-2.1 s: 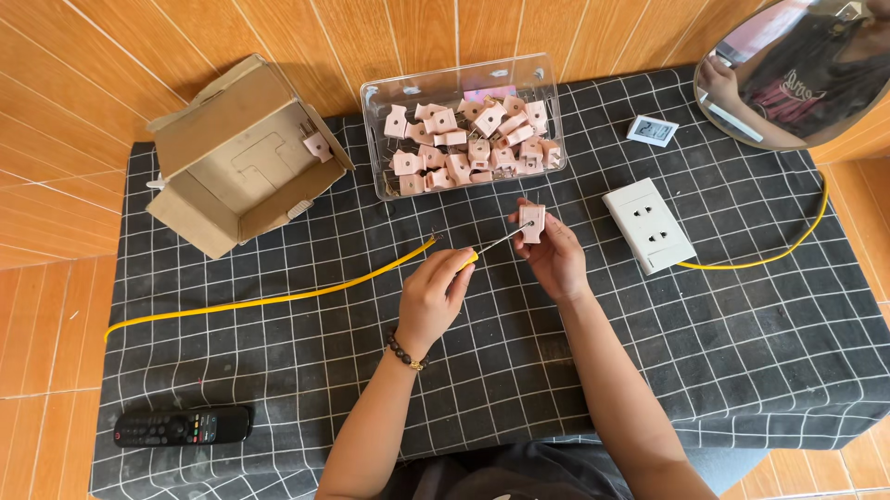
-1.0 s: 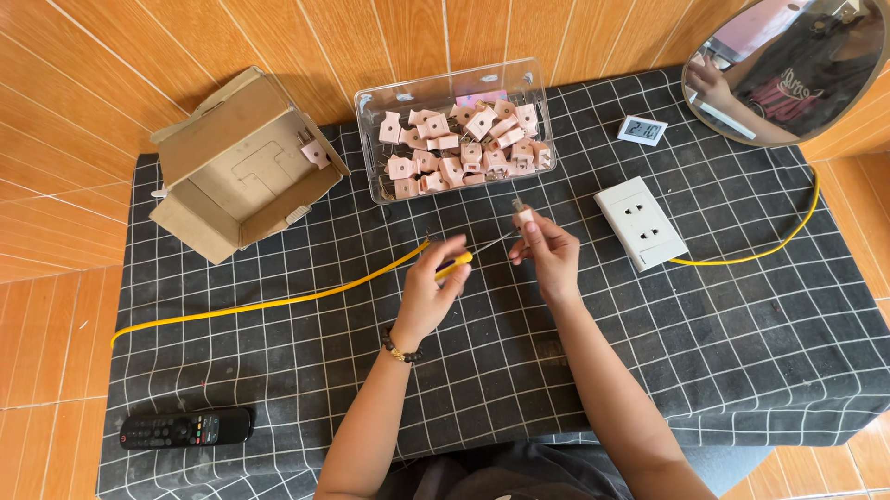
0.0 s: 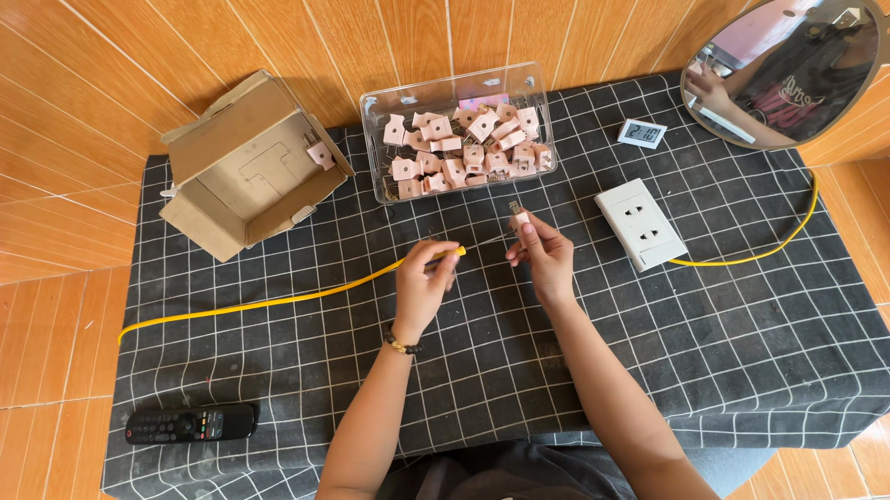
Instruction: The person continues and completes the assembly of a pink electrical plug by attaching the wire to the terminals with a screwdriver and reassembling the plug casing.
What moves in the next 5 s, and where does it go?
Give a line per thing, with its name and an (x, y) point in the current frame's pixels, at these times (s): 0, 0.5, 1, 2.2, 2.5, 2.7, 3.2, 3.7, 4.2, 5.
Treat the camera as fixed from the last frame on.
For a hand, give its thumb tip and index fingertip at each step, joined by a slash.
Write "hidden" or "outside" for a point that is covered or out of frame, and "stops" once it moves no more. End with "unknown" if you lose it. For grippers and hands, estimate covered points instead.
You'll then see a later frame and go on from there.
pink plug cover half: (519, 224) (517, 225) (516, 225) (519, 224) (519, 224) (517, 224) (517, 225) (517, 224) (523, 221) (556, 217)
pink plug base half: (524, 222) (522, 222) (522, 224) (523, 222) (524, 222) (521, 223) (521, 223) (521, 222) (526, 220) (561, 217)
right hand: (525, 220)/(520, 206) (524, 221)/(518, 206) (522, 220)/(516, 205) (524, 217)/(519, 204) (525, 216)/(520, 203) (521, 217)/(516, 204) (521, 218)/(517, 204) (522, 216)/(516, 203) (519, 217)/(526, 197) (565, 202)/(555, 203)

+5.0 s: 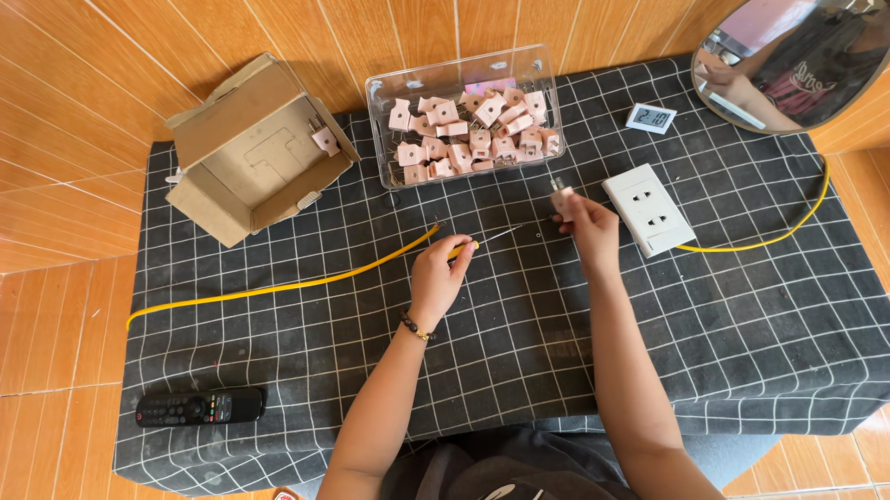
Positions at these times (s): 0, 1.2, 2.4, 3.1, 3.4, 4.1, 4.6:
yellow-handled screwdriver: (477, 244) (475, 242) (474, 238) (475, 238) (472, 236) (478, 282) (479, 281)
pink plug cover half: (563, 203) (581, 209) (581, 209) (581, 209) (556, 218) (496, 241) (489, 251)
pink plug base half: (567, 203) (584, 213) (584, 213) (584, 213) (560, 221) (501, 240) (496, 249)
left hand: (478, 238)/(474, 233) (472, 238)/(470, 234) (470, 239)/(468, 235) (470, 238)/(469, 236) (467, 235)/(467, 232) (497, 265)/(481, 228) (494, 273)/(482, 235)
right hand: (572, 188)/(562, 189) (532, 233)/(533, 211) (533, 231)/(534, 214) (528, 227)/(523, 219) (557, 216)/(557, 202) (500, 232)/(493, 213) (491, 241)/(482, 227)

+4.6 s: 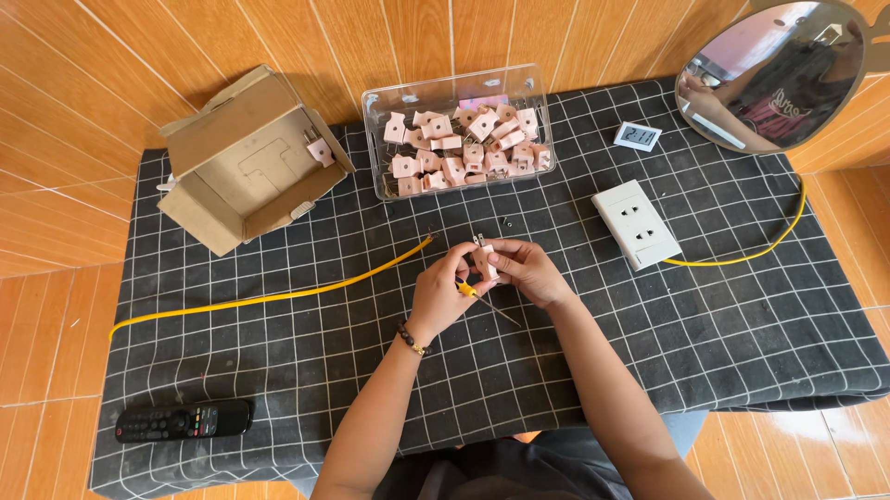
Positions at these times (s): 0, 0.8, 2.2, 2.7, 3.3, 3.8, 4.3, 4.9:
yellow-handled screwdriver: (473, 293) (451, 286) (449, 282) (446, 282) (433, 280) (435, 281) stops
pink plug cover half: (483, 262) (465, 277) stops
pink plug base half: (489, 261) (498, 252) (561, 220) (574, 224) (592, 230) stops
metal plug prong: hidden hidden (474, 257) (472, 255) (463, 245) (462, 247) (469, 256) (495, 261)
left hand: (487, 284)/(476, 247) (472, 282)/(460, 247) (467, 251)/(471, 248) (463, 251)/(468, 249) (447, 245)/(453, 243) (451, 247)/(456, 245) (465, 253)/(468, 249) (461, 251)/(464, 247)
right hand: (485, 253)/(476, 239) (493, 245)/(489, 229) (563, 200)/(566, 206) (540, 219)/(540, 210) (483, 262)/(463, 252) (480, 252)/(478, 248) (466, 266)/(466, 254) (496, 263)/(496, 253)

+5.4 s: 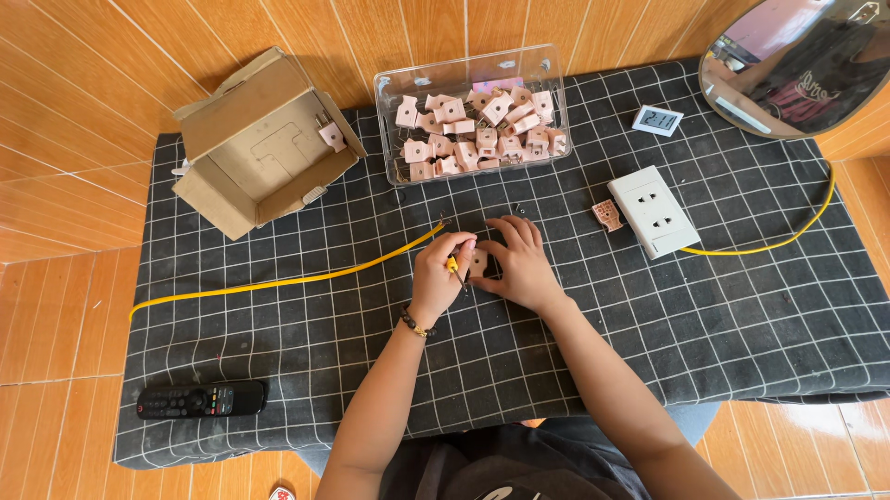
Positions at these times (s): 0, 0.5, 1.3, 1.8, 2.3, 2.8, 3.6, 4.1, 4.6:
yellow-handled screwdriver: (453, 268) (453, 269) (456, 257) (458, 258) (458, 260) (473, 246) stops
pink plug cover half: (477, 262) (594, 206) (600, 212) stops
metal plug prong: hidden (509, 230) (508, 234) (501, 234) (508, 237) (527, 219) stops
right hand: (468, 281)/(480, 245) (576, 215)/(607, 191) (511, 233)/(507, 227) (506, 238)/(500, 228) (508, 238)/(505, 227) (534, 210)/(528, 199) (544, 210)/(534, 201) (534, 213)/(528, 211) (527, 216)/(521, 214)

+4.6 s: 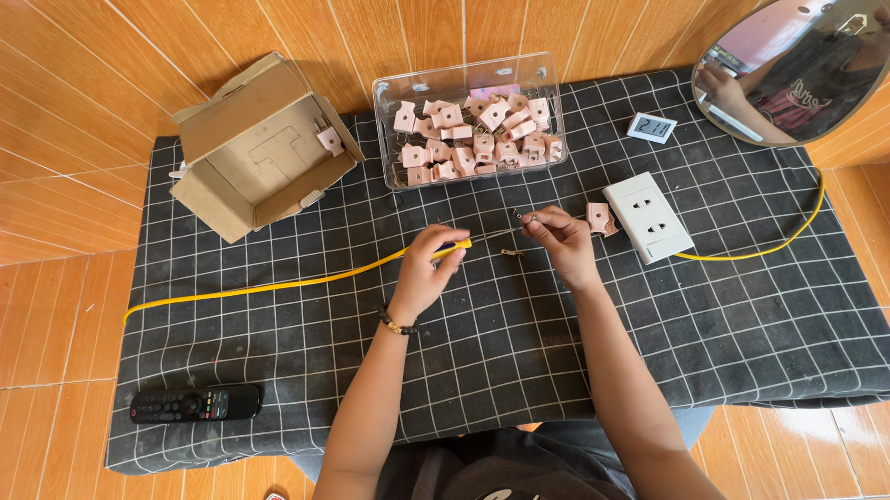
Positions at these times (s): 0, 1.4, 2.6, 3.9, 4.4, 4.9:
metal plug prong: (510, 253) (510, 253) (505, 253) (508, 229) stops
metal plug prong: (530, 221) (525, 227) (506, 257) stops
left hand: (462, 248)/(468, 233) (450, 228)/(460, 245) (456, 232)/(454, 230) (451, 232)/(452, 232) (454, 234)/(455, 234) (459, 236)/(456, 233)
right hand: (525, 219)/(520, 217) (518, 222)/(512, 218) (505, 254)/(508, 250) (504, 229)/(503, 225) stops

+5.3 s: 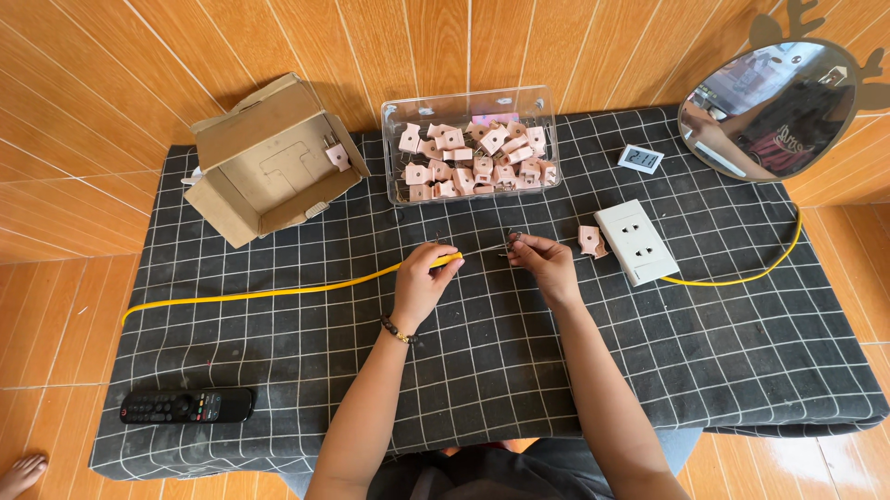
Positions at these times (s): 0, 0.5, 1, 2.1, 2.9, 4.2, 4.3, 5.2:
yellow-handled screwdriver: (460, 256) (461, 257) (461, 257) (464, 257) (457, 260) (453, 258) (426, 246) (471, 262)
metal plug prong: (510, 244) (514, 248) (512, 247) (519, 246) (512, 247) (512, 244) (513, 239) (532, 232)
left hand: (462, 256)/(457, 248) (462, 258)/(460, 250) (459, 260)/(461, 253) (460, 264)/(464, 254) (447, 247)/(453, 255) (455, 257)/(454, 257) (427, 245)/(429, 242) (466, 271)/(473, 256)
right hand: (512, 239)/(510, 231) (519, 236)/(517, 229) (515, 239)/(514, 231) (525, 237)/(521, 230) (512, 240)/(508, 238) (515, 236)/(512, 232) (516, 235)/(513, 231) (533, 226)/(529, 221)

